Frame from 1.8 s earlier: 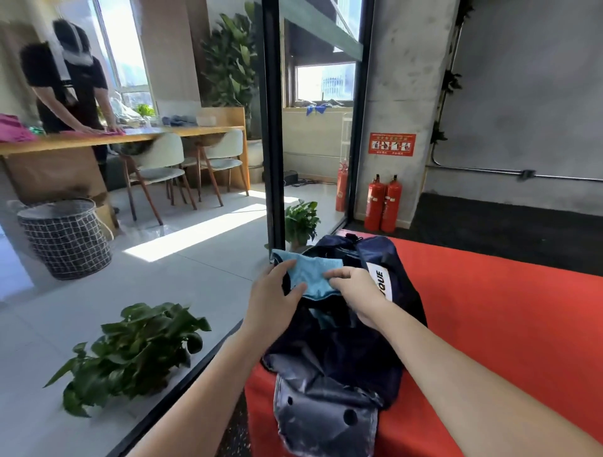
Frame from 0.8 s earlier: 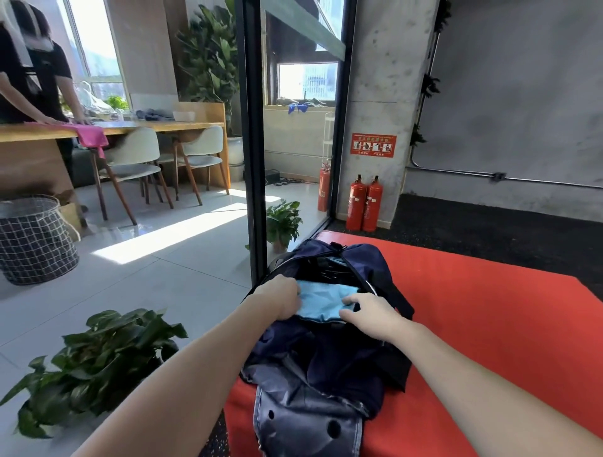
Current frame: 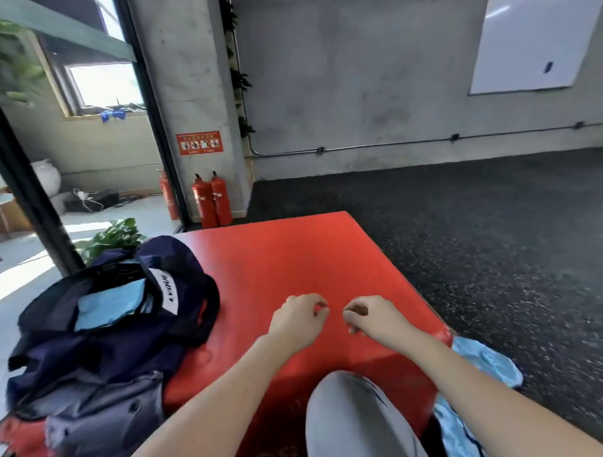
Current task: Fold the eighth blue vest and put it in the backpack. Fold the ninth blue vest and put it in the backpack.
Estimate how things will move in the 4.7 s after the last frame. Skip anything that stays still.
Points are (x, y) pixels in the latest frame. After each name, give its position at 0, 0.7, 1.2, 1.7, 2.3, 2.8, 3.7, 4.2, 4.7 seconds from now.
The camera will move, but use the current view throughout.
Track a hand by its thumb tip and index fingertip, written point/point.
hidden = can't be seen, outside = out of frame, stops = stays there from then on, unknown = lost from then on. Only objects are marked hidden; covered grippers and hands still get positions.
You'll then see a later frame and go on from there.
light blue vest with black trim: (466, 396) (466, 396) (467, 391) (473, 391) (529, 345) (514, 219) (267, 179) (290, 289) (293, 292)
left hand: (327, 307)/(329, 303) (486, 423)/(480, 412) (480, 426)/(469, 407) (482, 411)/(472, 395) (523, 280)/(496, 256) (467, 132)/(465, 141) (244, 51)/(247, 59) (266, 224)/(273, 209) (274, 321)/(278, 317)
right hand: (346, 315)/(345, 322) (515, 450)/outside (487, 420)/(494, 431) (489, 389)/(491, 396) (541, 219)/(541, 223) (553, 10)/(548, 17) (345, 40)/(345, 42) (319, 216)/(324, 207) (297, 322)/(299, 309)

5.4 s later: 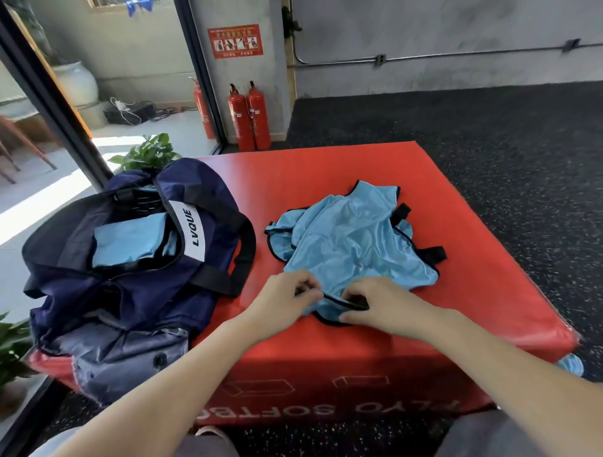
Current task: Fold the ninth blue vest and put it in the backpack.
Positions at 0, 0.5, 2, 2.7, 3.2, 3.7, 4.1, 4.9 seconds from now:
light blue vest with black trim: (349, 247) (343, 246) (362, 227) (360, 56) (362, 101) (354, 234) (352, 237) (350, 230)
left hand: (320, 295)/(321, 297) (331, 282)/(326, 263) (292, 154)/(295, 159) outside outside (286, 246)/(288, 246) (318, 296)/(322, 284) (320, 267)/(324, 265)
right hand: (337, 319)/(345, 309) (348, 269)/(347, 268) (417, 144)/(407, 141) outside outside (428, 241)/(428, 238) (374, 292)/(373, 291) (346, 274)/(345, 273)

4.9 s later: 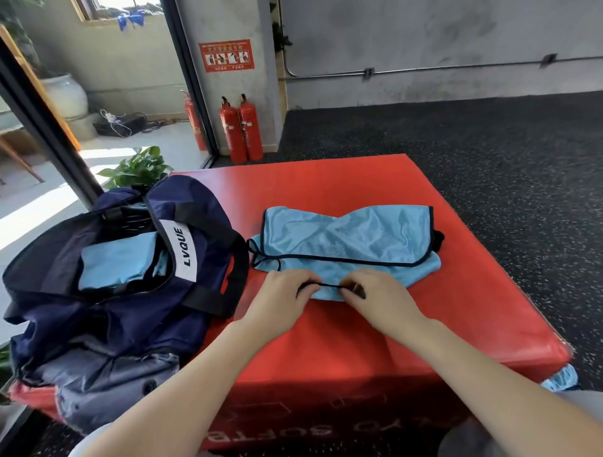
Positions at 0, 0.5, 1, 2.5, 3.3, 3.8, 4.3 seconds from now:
light blue vest with black trim: (345, 248) (347, 247) (351, 266) (351, 278) (369, 281) (366, 282) (368, 262)
left hand: (315, 285)/(319, 283) (269, 260)/(274, 256) (277, 313)/(284, 309) (294, 259)/(299, 260) (266, 308)/(289, 309) (293, 337)/(292, 333) (257, 272)/(268, 269)
right hand: (341, 292)/(340, 290) (416, 269)/(412, 265) (465, 302)/(461, 297) (377, 265)/(369, 263) (472, 302)/(451, 311) (458, 331)/(461, 332) (488, 289)/(477, 278)

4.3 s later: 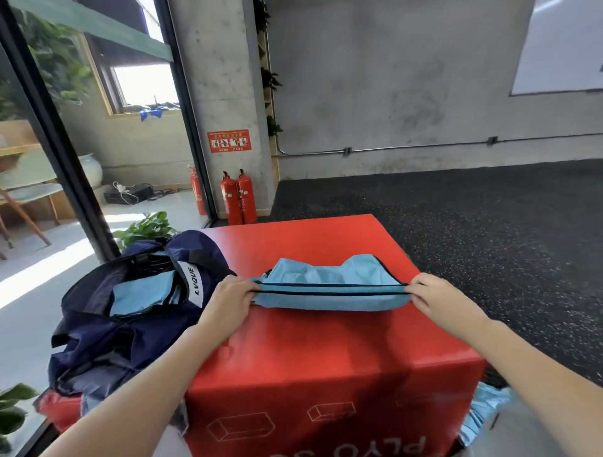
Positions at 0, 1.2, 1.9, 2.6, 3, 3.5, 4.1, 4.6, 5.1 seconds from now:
light blue vest with black trim: (330, 285) (313, 195) (312, 322) (318, 283) (315, 206) (305, 141) (332, 301) (336, 311) (333, 322)
left hand: (249, 294)/(257, 292) outside (223, 253)/(234, 248) (250, 234)/(250, 236) (253, 123)/(256, 124) (219, 119)/(225, 116) (240, 295)/(250, 292) (245, 273)/(261, 261) (261, 289)/(263, 280)
right hand: (417, 303)/(408, 294) outside (408, 255)/(396, 252) (377, 227)/(377, 230) (379, 123)/(377, 124) (385, 118)/(384, 113) (419, 294)/(410, 290) (407, 258)/(401, 255) (382, 282)/(380, 280)

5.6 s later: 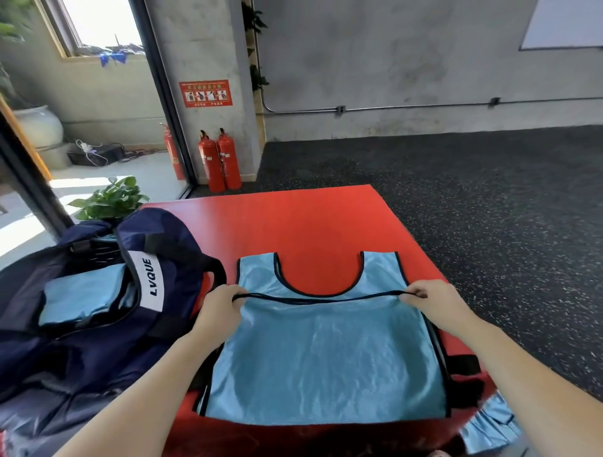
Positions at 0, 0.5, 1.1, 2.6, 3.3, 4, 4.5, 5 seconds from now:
light blue vest with black trim: (325, 349) (329, 319) (327, 339) (322, 327) (335, 302) (337, 292) (341, 289) (351, 277)
left hand: (240, 297)/(247, 291) (242, 251)/(248, 250) (238, 279)/(242, 280) (270, 338)/(256, 311) (293, 296)/(280, 274) (266, 323)/(264, 311) (262, 309)/(253, 307) (277, 272)/(269, 263)
right hand: (400, 298)/(402, 303) (399, 251)/(392, 247) (394, 274)/(396, 278) (368, 339)/(377, 305) (372, 302)/(387, 279) (388, 333)/(392, 320) (412, 358)/(405, 346) (409, 346)/(409, 342)

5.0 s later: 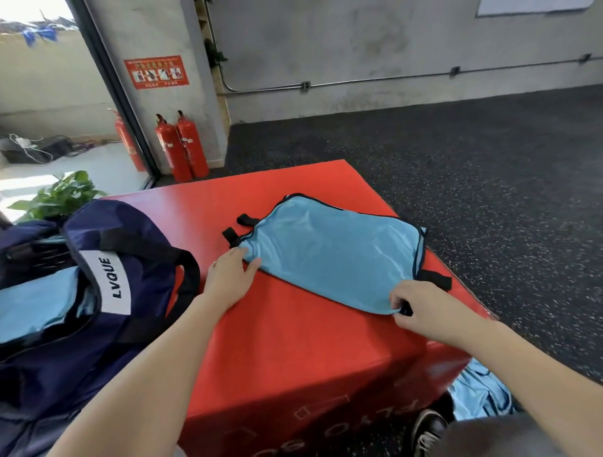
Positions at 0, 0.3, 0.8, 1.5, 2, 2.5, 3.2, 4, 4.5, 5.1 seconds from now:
light blue vest with black trim: (334, 254) (327, 260) (286, 300) (283, 306) (285, 320) (306, 330) (299, 310) (293, 309) (290, 308) (302, 307)
left hand: (257, 258)/(247, 250) (236, 281)/(234, 269) (197, 346)/(203, 326) (214, 428)/(221, 383) (221, 395)/(211, 393) (223, 313)/(221, 313) (228, 279)/(215, 276) (234, 276)/(220, 260) (239, 274)/(238, 258) (246, 263)/(245, 267)
right hand: (399, 318)/(399, 313) (361, 325)/(364, 325) (215, 372)/(224, 365) (360, 382)/(350, 355) (370, 348)/(374, 356) (358, 285)/(359, 292) (329, 264)/(333, 259) (259, 273)/(270, 259) (274, 276)/(268, 245) (318, 256)/(318, 259)

